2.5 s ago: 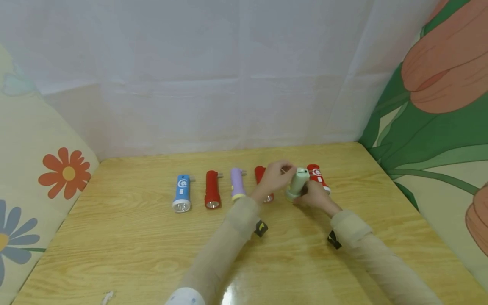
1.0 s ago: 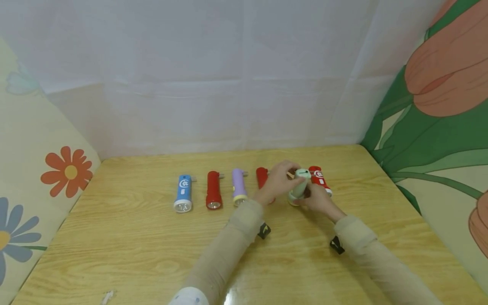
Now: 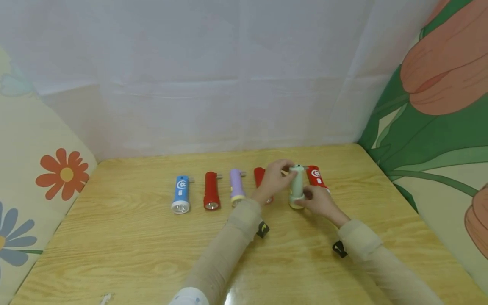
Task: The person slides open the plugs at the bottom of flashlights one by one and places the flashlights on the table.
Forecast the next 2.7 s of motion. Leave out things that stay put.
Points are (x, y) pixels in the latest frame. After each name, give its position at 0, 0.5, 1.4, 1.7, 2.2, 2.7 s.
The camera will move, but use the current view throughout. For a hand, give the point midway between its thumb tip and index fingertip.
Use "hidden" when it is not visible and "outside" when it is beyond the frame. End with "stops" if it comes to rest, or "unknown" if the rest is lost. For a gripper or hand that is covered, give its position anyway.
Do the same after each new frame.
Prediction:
left hand: (299, 170) (296, 168) (290, 167) (287, 170) (289, 174) (290, 168)
right hand: (301, 198) (302, 197) (299, 193) (298, 192) (299, 191) (309, 190)

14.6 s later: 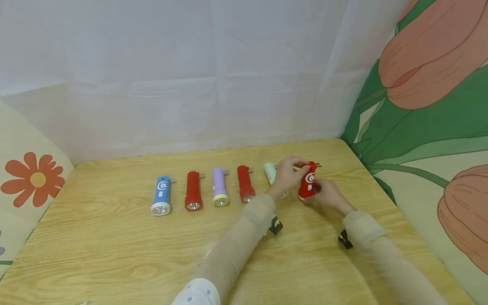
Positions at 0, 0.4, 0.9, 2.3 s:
left hand: (312, 166) (310, 164) (307, 164) (301, 169)

